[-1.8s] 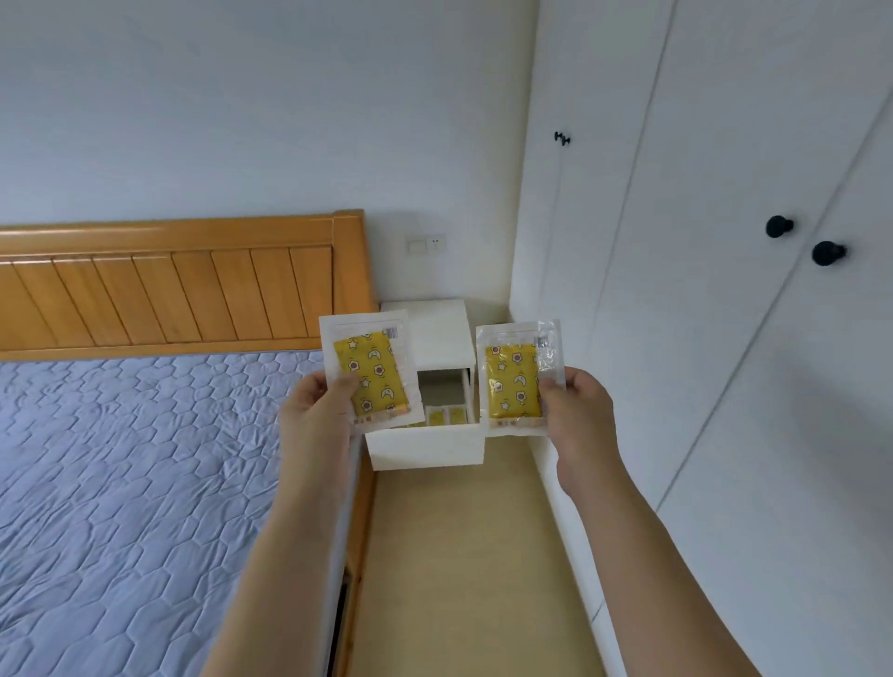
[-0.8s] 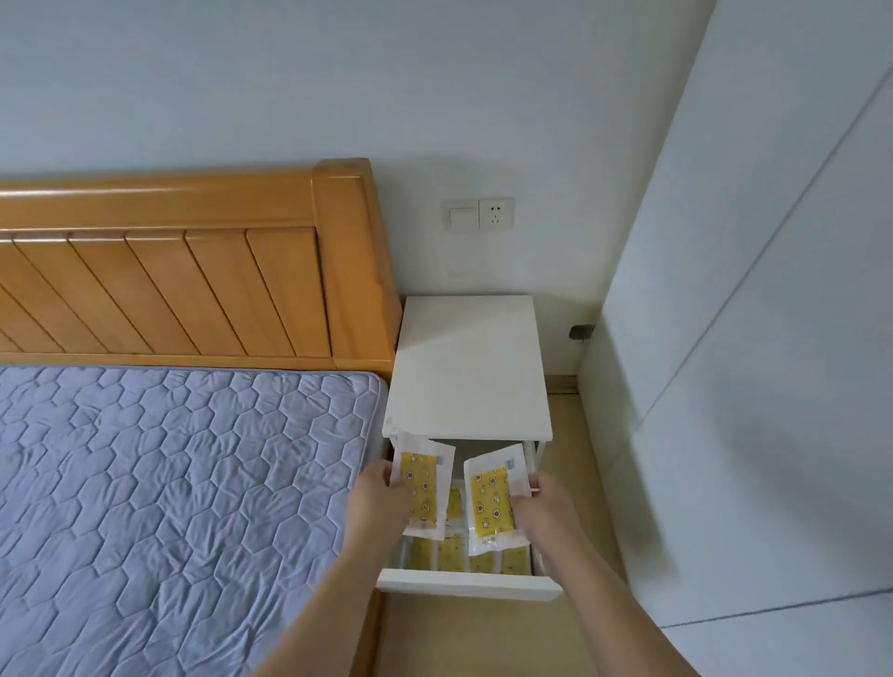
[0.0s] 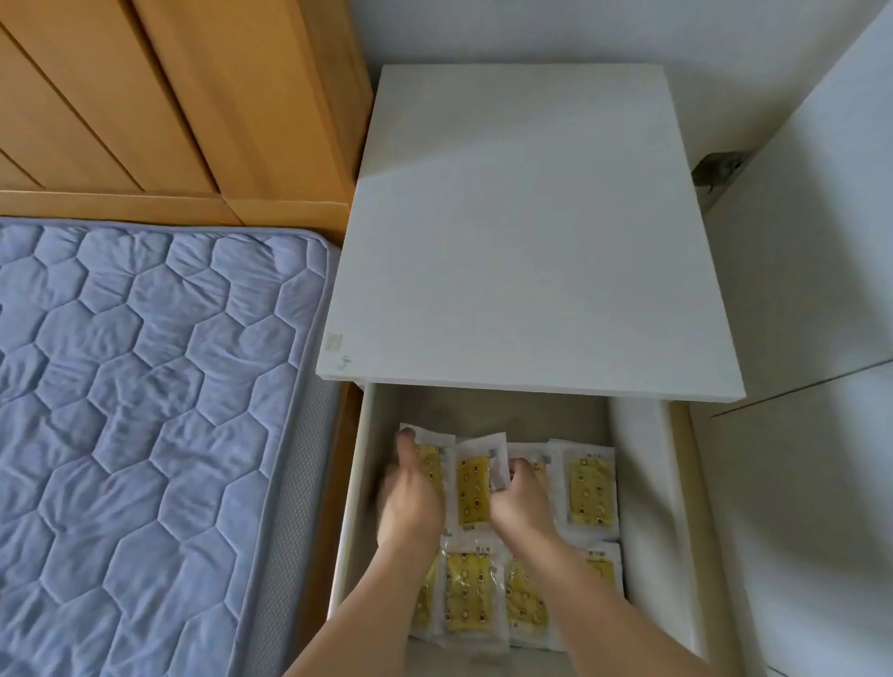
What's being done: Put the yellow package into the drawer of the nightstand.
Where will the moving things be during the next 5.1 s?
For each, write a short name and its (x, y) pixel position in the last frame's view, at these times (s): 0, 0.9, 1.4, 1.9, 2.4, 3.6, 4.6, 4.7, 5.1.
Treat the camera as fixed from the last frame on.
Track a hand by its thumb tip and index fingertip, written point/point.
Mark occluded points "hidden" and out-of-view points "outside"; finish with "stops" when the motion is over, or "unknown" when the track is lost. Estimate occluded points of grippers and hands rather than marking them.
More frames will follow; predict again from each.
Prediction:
yellow package in clear wrapper: (427, 472) (415, 470) (391, 616) hidden hidden hidden hidden hidden hidden
left hand: (414, 476)/(408, 423) (420, 518)/(414, 461) (412, 448)/(408, 393) unknown
right hand: (505, 494)/(510, 457) (485, 519)/(504, 473) (532, 521)/(523, 463) unknown

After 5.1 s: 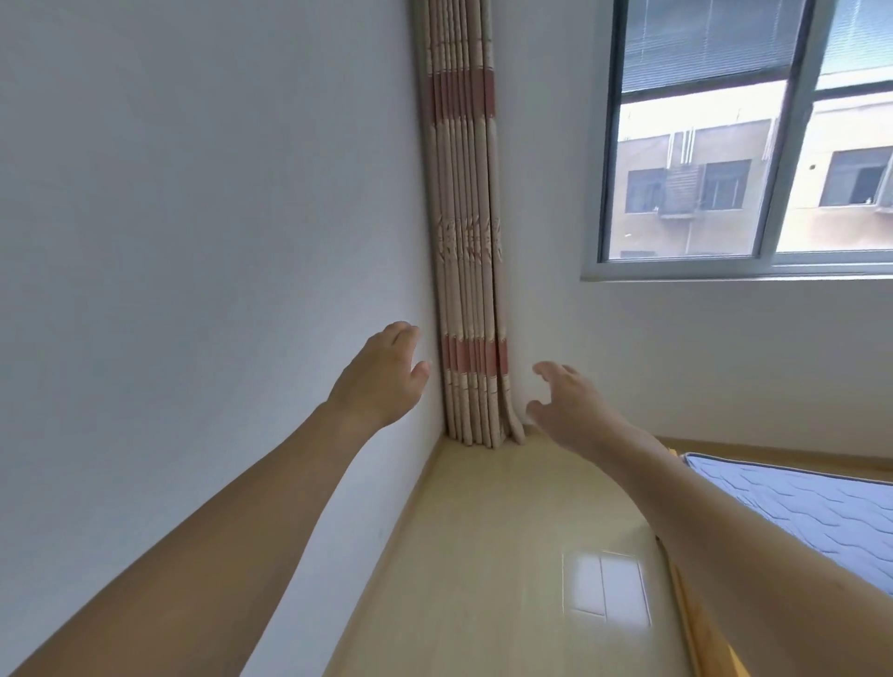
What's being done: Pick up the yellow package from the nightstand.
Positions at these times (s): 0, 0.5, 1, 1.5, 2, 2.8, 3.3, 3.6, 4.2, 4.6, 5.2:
left hand: (425, 357)/(416, 325) (482, 298)/(480, 283) (533, 271)/(532, 261) (588, 248)/(589, 239) (664, 236)/(669, 229) (865, 241)/(878, 235) outside outside outside outside outside
right hand: (537, 404)/(536, 369) (534, 317)/(538, 301) (569, 282)/(575, 272) (616, 261)/(622, 255) (688, 253)/(697, 248) (884, 260)/outside outside outside outside outside outside

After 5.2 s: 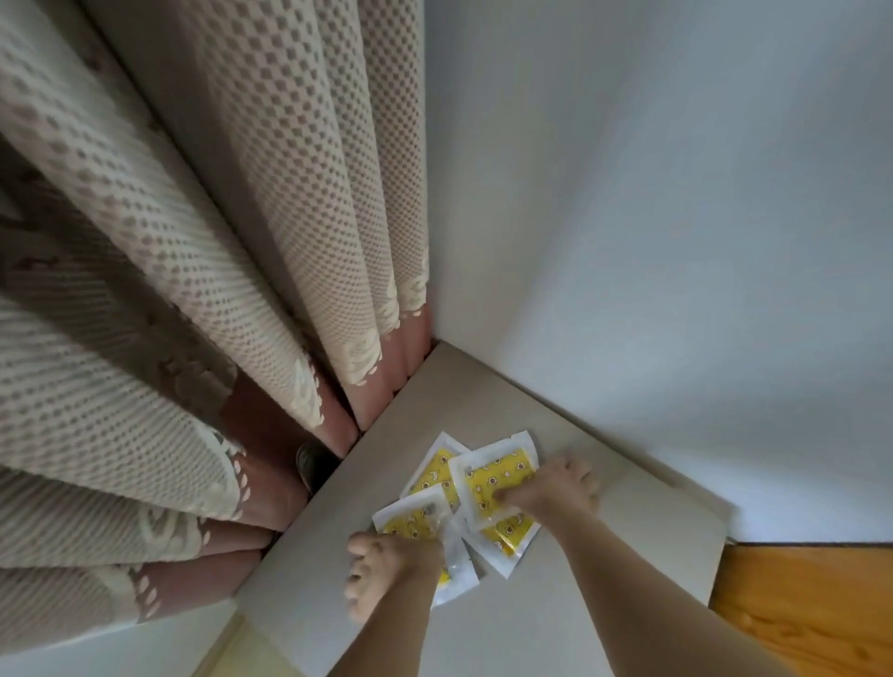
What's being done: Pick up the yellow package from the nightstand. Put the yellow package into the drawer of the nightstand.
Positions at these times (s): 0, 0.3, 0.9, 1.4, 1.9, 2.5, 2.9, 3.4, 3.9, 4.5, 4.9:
yellow package in clear wrapper: (423, 546) (423, 546) outside hidden hidden hidden hidden hidden hidden hidden hidden
left hand: (428, 530)/(368, 552) (425, 541)/(393, 543) (827, 612)/(856, 617) unknown
right hand: (497, 494)/(557, 463) (515, 477)/(526, 467) unknown

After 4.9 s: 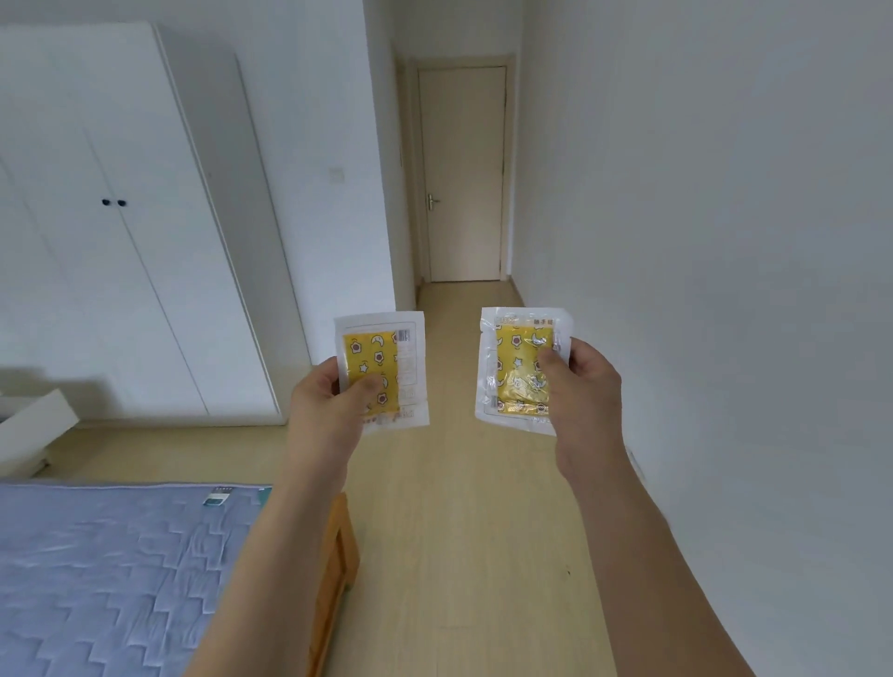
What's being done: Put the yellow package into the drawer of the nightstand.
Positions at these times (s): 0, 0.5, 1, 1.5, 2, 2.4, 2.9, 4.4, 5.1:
yellow package in clear wrapper: (378, 371) (357, 264) (346, 244) (243, 232) (142, 223) (48, 228) outside (24, 434) (28, 437)
yellow package in clear wrapper: (523, 368) (437, 254) (385, 235) (273, 225) (172, 221) (78, 221) outside (44, 423) (41, 423)
left hand: (374, 383)/(382, 360) (358, 263)/(361, 253) (346, 242)/(350, 237) (241, 240)/(240, 233) (136, 237)/(132, 231) (36, 248)/(28, 245) outside (12, 433)/(11, 430) (9, 440)/(6, 443)
right hand: (545, 351)/(532, 342) (443, 242)/(433, 238) (389, 226)/(387, 229) (277, 222)/(274, 225) (174, 221)/(173, 225) (76, 227)/(72, 227) outside (25, 421)/(25, 424) (27, 417)/(23, 419)

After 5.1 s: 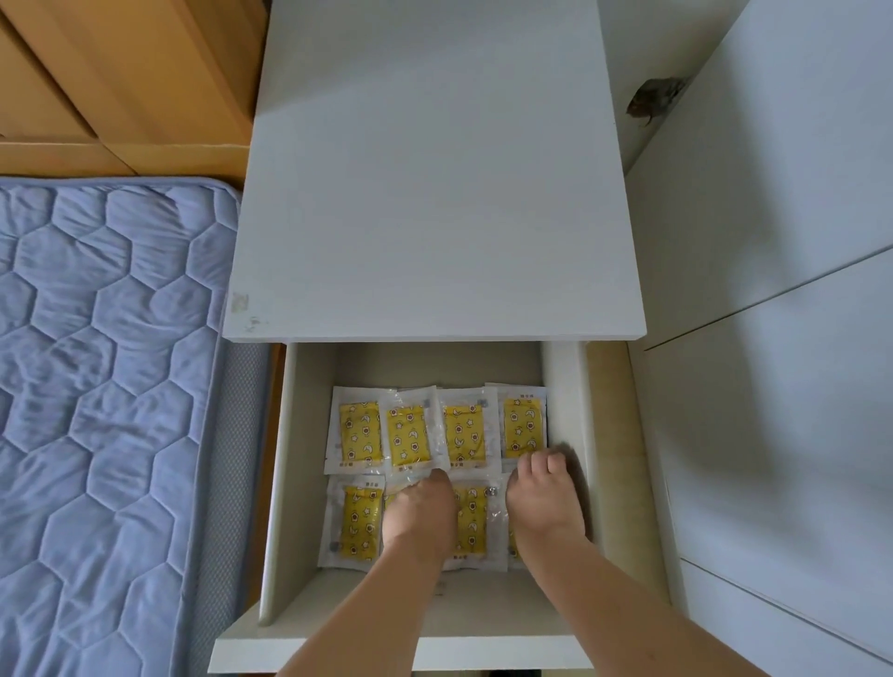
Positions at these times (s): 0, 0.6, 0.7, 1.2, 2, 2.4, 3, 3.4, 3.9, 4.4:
yellow package in clear wrapper: (470, 521) outside outside hidden hidden hidden hidden hidden hidden hidden
yellow package in clear wrapper: (522, 533) outside outside hidden hidden hidden hidden hidden hidden hidden
left hand: (434, 509)/(433, 490) outside unknown
right hand: (528, 495)/(527, 460) (469, 591)/(416, 437) unknown

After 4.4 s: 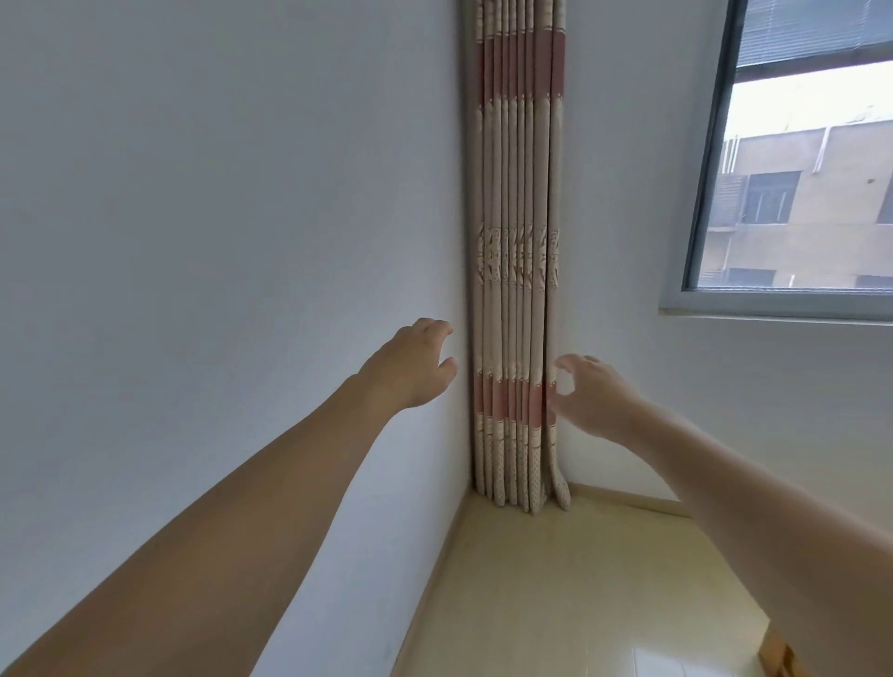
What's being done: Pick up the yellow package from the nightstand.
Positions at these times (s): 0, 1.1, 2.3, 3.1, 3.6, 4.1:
left hand: (453, 354)/(448, 323) (640, 244)/(639, 234) outside outside outside outside
right hand: (556, 396)/(555, 364) (685, 269)/(696, 255) outside outside outside outside

